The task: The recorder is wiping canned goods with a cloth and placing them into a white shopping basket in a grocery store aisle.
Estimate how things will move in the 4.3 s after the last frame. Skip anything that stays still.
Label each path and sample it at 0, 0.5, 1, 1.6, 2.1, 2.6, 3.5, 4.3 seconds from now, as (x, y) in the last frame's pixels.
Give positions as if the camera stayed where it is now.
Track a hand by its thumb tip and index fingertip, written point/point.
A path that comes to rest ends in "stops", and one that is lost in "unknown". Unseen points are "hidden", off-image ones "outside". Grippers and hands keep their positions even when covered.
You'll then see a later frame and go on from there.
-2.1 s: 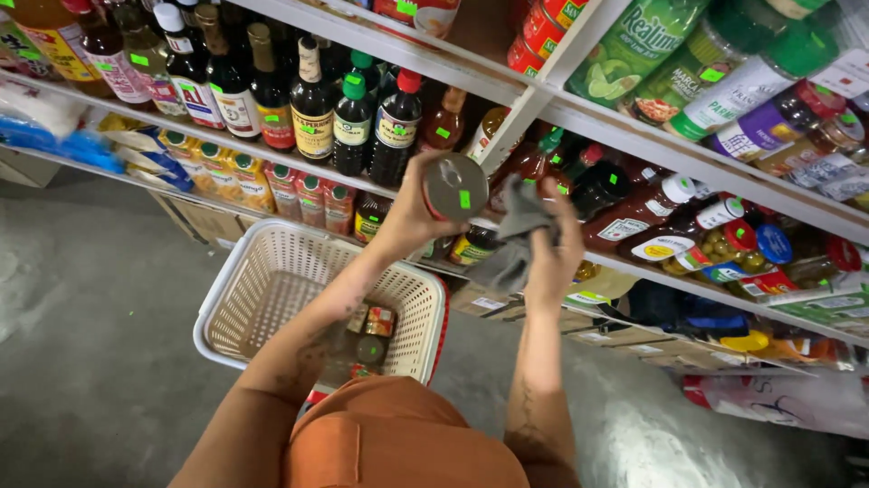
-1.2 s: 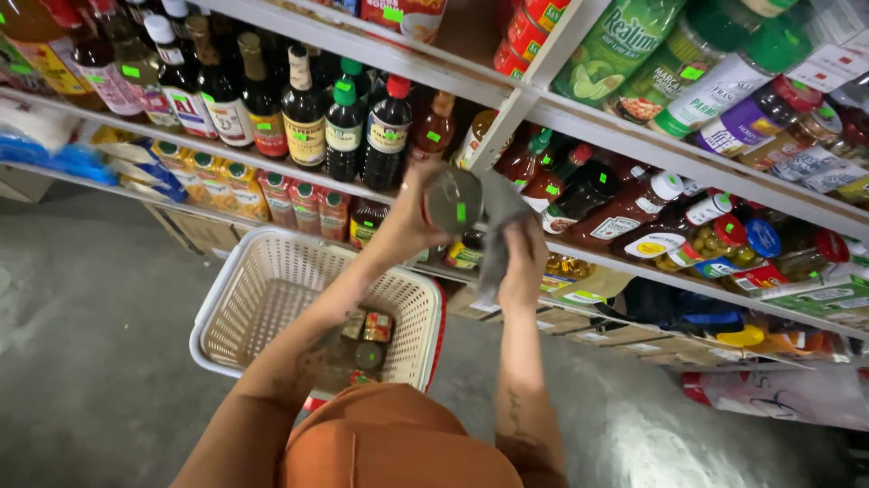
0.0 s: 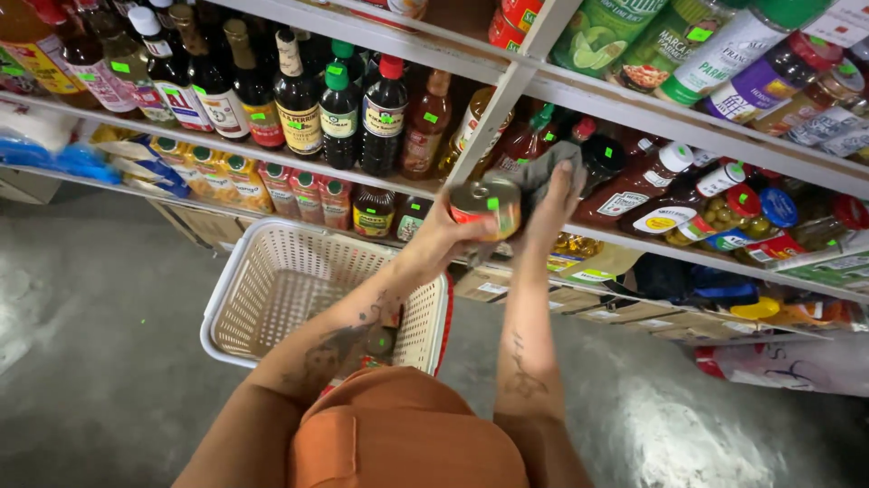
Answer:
red-labeled round can: (485, 207) (454, 178) (449, 170) (427, 166) (439, 169) (423, 166) (449, 216) (453, 197)
gray cloth: (547, 176) (456, 187) (439, 193) (481, 203) (433, 229) (426, 232) (477, 163) (480, 194)
left hand: (483, 218)/(483, 188) (469, 208)/(457, 152) (459, 210)/(443, 143) (444, 191)/(421, 146) (433, 179)/(463, 168) (434, 185)/(412, 160) (458, 244)/(441, 179) (450, 206)/(435, 185)
right hand: (560, 169)/(559, 157) (450, 198)/(465, 181) (456, 198)/(462, 192) (480, 192)/(486, 186) (476, 197)/(471, 163) (469, 200)/(458, 188) (463, 150)/(474, 145) (488, 194)/(496, 172)

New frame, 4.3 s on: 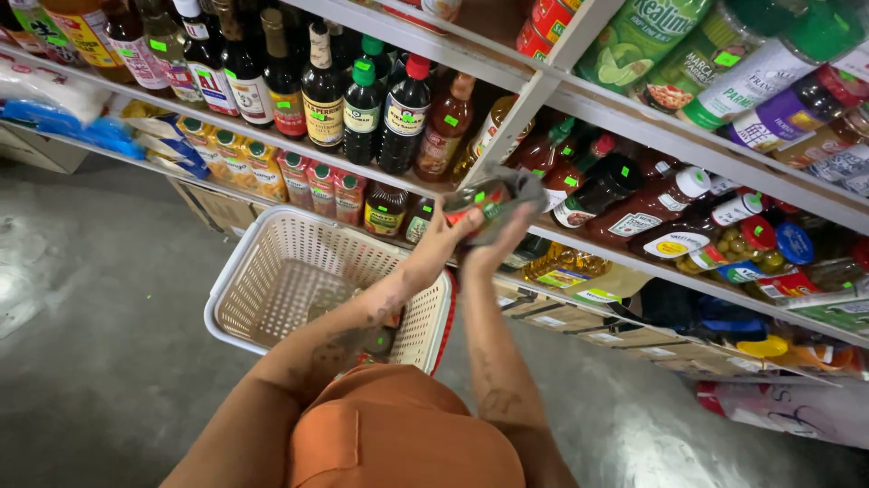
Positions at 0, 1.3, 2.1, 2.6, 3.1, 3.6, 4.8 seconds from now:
red-labeled round can: (477, 205) (483, 232) outside outside hidden hidden hidden
gray cloth: (511, 201) (473, 202) (389, 287) stops
left hand: (475, 213)/(459, 192) (498, 256)/(477, 194) outside outside outside outside (377, 242)/(378, 238)
right hand: (513, 204)/(521, 185) (507, 217)/(511, 194) outside outside outside outside (404, 265)/(404, 257)

